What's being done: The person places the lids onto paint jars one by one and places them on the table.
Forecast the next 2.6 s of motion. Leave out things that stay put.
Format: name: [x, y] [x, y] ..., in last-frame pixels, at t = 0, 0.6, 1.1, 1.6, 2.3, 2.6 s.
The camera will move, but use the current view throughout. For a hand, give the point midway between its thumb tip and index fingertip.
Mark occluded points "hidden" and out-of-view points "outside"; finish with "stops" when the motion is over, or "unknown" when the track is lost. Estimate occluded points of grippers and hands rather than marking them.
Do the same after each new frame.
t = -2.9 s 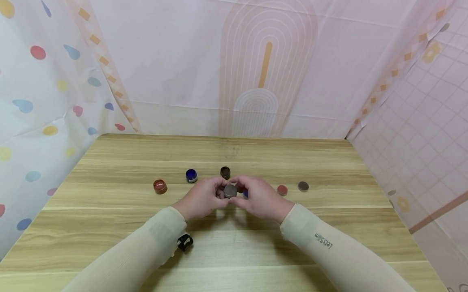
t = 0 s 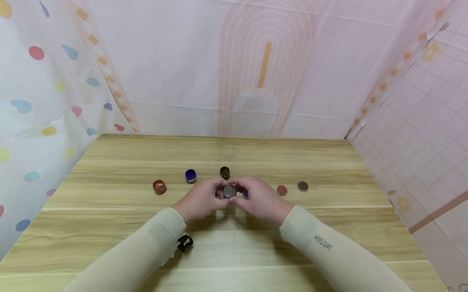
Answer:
brown paint jar: [228, 194] [228, 194] [228, 194] [229, 195] [224, 192] [219, 190]
gray-brown jar lid: [230, 191] [230, 191] [230, 192] [230, 192] [224, 188] [219, 186]
right hand: [217, 191] [217, 191] [217, 193] [218, 193] [222, 187] [227, 185]

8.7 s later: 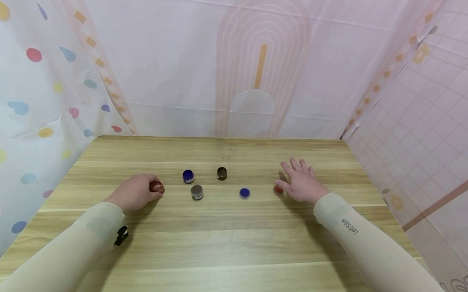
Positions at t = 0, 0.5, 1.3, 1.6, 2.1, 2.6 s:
red paint jar: [156, 187] [160, 186] [173, 183] [182, 185] [194, 189] [200, 190]
left hand: [152, 190] [156, 190] [169, 188] [177, 189] [188, 193] [194, 194]

